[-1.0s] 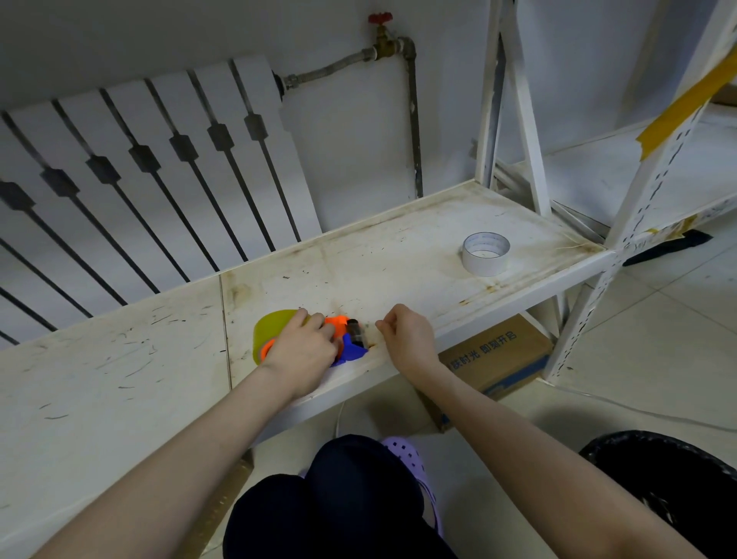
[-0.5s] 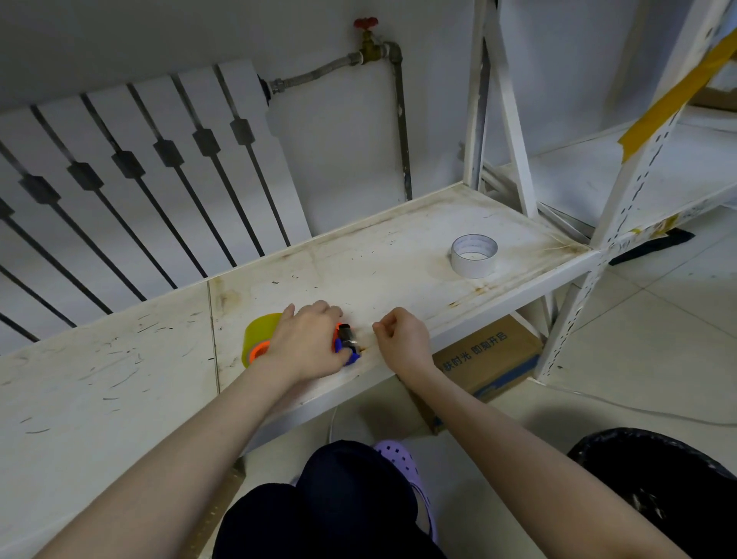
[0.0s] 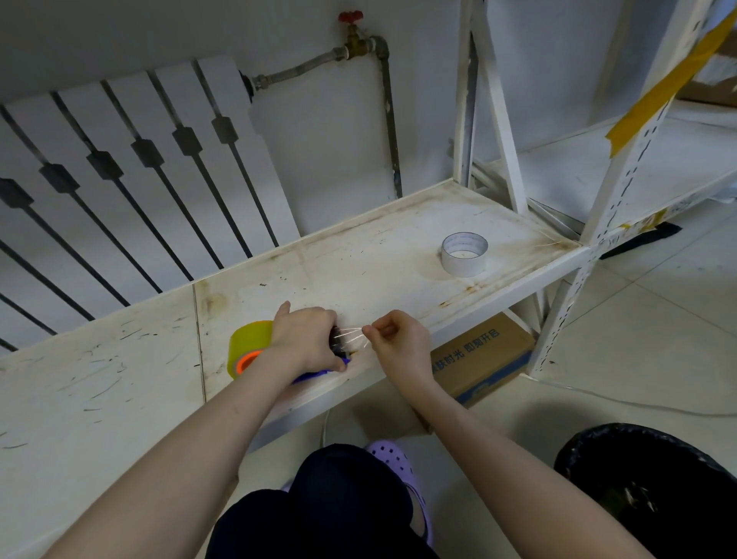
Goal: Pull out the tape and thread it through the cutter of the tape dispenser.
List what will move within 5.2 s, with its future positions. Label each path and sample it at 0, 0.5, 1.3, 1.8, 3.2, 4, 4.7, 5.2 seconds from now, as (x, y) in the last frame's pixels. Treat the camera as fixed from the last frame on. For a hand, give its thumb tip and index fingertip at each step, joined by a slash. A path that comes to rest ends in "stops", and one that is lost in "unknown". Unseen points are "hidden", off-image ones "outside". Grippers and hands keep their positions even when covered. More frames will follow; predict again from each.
left hand: (348, 363)/(329, 335) (341, 369)/(332, 315) (314, 341)/(318, 340) (309, 349)/(312, 346) (341, 346)/(324, 302) (324, 340)/(294, 296) (317, 342)/(286, 297) (317, 338)/(288, 295)
right hand: (365, 326)/(372, 332) (362, 335)/(367, 341) (365, 337)/(369, 339) (367, 334)/(370, 342) (359, 281)/(356, 287) (326, 290)/(329, 298) (317, 296)/(317, 305) (317, 296)/(326, 305)

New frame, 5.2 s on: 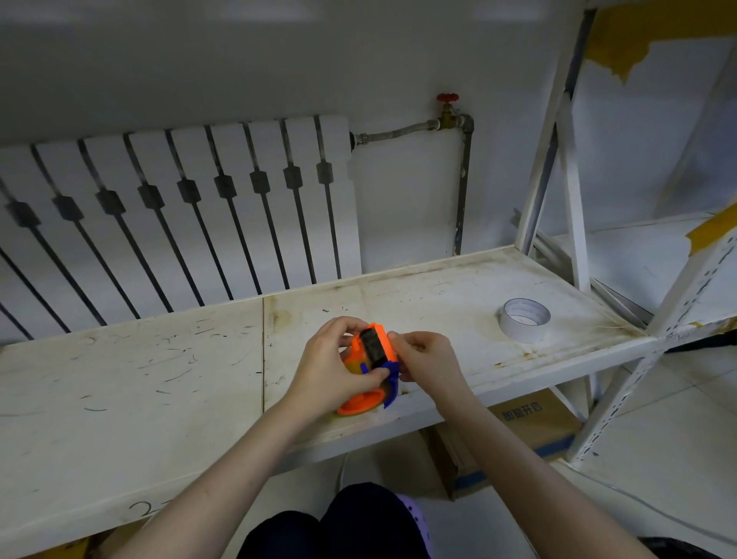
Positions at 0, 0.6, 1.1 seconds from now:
orange and blue tape dispenser with yellowish tape roll: (366, 371) (367, 370) (374, 345)
left hand: (390, 371)/(370, 326) (392, 364)/(371, 323) (361, 303)/(345, 309)
right hand: (392, 332)/(394, 341) (382, 332)/(379, 350) (359, 393)/(396, 315)

